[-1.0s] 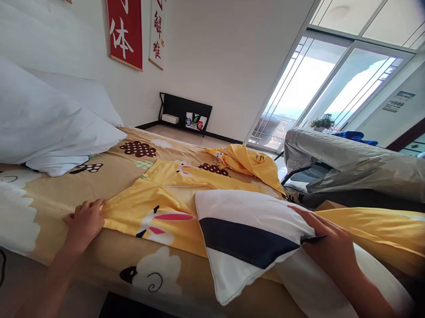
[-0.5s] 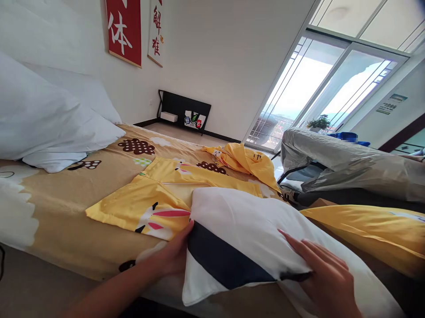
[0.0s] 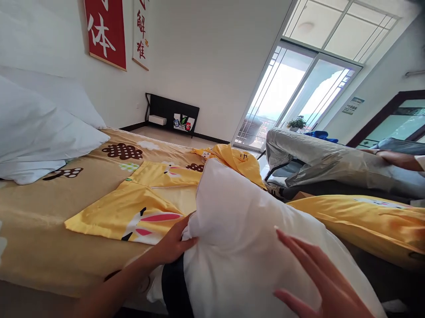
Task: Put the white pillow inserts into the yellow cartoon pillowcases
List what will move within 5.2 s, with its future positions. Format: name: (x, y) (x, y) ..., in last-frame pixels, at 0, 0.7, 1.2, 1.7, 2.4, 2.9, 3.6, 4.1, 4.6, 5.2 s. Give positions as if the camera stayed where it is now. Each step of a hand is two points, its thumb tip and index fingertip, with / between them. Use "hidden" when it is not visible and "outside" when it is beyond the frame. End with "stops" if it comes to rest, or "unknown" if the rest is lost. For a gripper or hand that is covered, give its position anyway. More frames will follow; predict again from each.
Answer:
white pillow insert with dark stripe: (262, 256) (277, 251) (282, 236) (275, 222) (250, 204) (243, 203) (241, 202) (245, 204) (234, 196) (240, 197)
yellow rabbit-print pillowcase: (146, 205) (146, 205) (146, 205) (146, 205) (161, 211) (157, 216) (157, 218) (160, 215) (158, 213) (159, 210)
left hand: (199, 242)/(203, 219) (201, 256)/(209, 242) unknown
right hand: (278, 281)/(280, 238) (257, 176)/(256, 164) (207, 222)/(216, 188) (222, 199)/(225, 176) (190, 185)/(193, 183) (195, 185)/(188, 183) (190, 190)/(185, 191) (183, 190)/(183, 191) (179, 187)/(180, 190) (194, 172)/(196, 173)

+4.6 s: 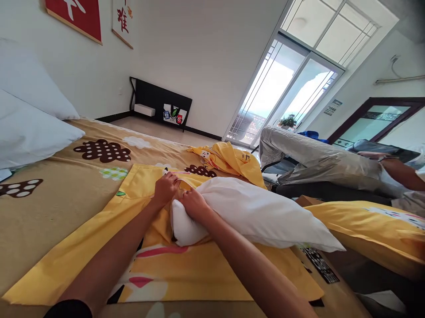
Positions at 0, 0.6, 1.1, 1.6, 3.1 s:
white pillow insert with dark stripe: (252, 214) (258, 214) (263, 213) (263, 219) (246, 232)
yellow rabbit-print pillowcase: (163, 252) (166, 249) (173, 255) (177, 262) (160, 252)
left hand: (179, 180)/(178, 183) (177, 194)/(177, 198) (178, 234)/(166, 230) (170, 237)/(172, 242) (187, 195)/(184, 191)
right hand: (183, 202)/(183, 204) (200, 181)/(202, 181) (200, 184)/(196, 183) (195, 223)/(186, 213) (174, 272)/(167, 259)

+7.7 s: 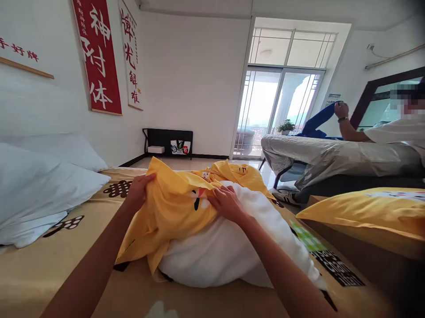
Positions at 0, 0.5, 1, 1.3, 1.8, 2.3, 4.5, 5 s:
white pillow insert with dark stripe: (229, 243) (240, 218) (245, 219) (247, 213) (241, 211) (240, 209) (199, 228) (192, 230)
yellow rabbit-print pillowcase: (169, 212) (195, 200) (193, 200) (194, 211) (182, 212) (180, 204) (166, 193) (163, 195)
left hand: (157, 175)/(155, 182) (189, 199)/(193, 197) (197, 214)/(204, 213) (191, 197)/(189, 200) (162, 189)/(162, 196) (163, 181)/(166, 185) (132, 189)/(129, 194) (131, 184)/(127, 200)
right hand: (210, 193)/(215, 198) (213, 191)/(215, 200) (216, 191)/(222, 200) (213, 192)/(220, 202) (204, 207)/(208, 216) (208, 197)/(212, 207) (201, 135)/(209, 144) (214, 163)/(220, 168)

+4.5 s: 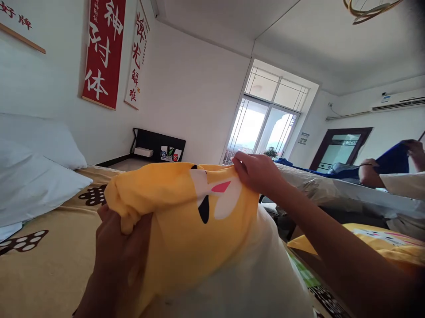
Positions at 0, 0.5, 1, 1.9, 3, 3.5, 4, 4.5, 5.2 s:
white pillow insert with dark stripe: (242, 278) (224, 275) (217, 264) (229, 260) (218, 262) (213, 267) (224, 259) (231, 254) (257, 256)
yellow rabbit-print pillowcase: (189, 221) (179, 220) (176, 214) (176, 225) (168, 222) (165, 218) (164, 216) (147, 238) (159, 300)
left hand: (147, 212)/(141, 218) (147, 204)/(138, 225) (138, 190)/(136, 203) (154, 201)/(146, 204) (145, 190)/(143, 189) unknown
right hand: (233, 159)/(237, 168) (236, 188)/(242, 195) (228, 178)/(240, 184) (259, 190)/(257, 189) (214, 216)/(210, 203) (218, 223)/(218, 222) unknown

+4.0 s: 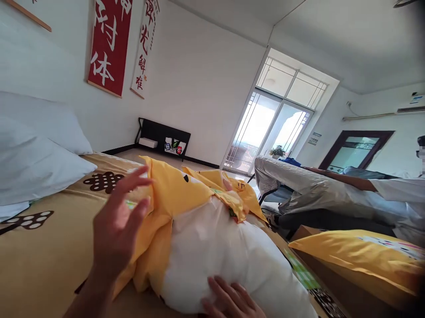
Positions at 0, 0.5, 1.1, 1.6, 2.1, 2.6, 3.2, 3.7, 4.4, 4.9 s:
white pillow insert with dark stripe: (224, 254) (231, 248) (259, 253) (252, 280) (248, 267) (248, 271) (244, 270) (240, 266) (250, 284) (275, 260)
yellow rabbit-print pillowcase: (166, 208) (148, 227) (158, 289) (134, 271) (163, 284) (155, 286) (145, 265) (151, 282) (159, 275) (191, 260)
left hand: (152, 199)/(151, 181) (169, 264)/(170, 262) (186, 251)/(176, 253) outside outside outside (167, 315)/(175, 310) (217, 315)/outside (136, 280)/(126, 274) (134, 244)/(131, 244)

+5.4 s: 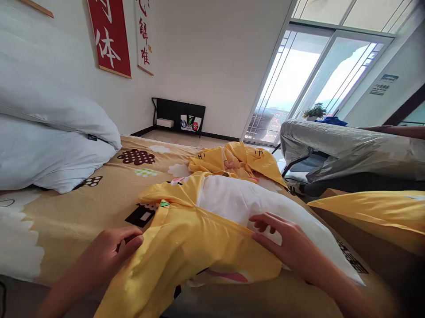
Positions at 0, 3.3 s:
white pillow insert with dark stripe: (259, 212) (241, 234)
yellow rabbit-print pillowcase: (186, 243) (150, 203)
left hand: (145, 248)/(134, 256) (194, 211)/(199, 205)
right hand: (253, 234)/(249, 224) (211, 298)/(197, 289)

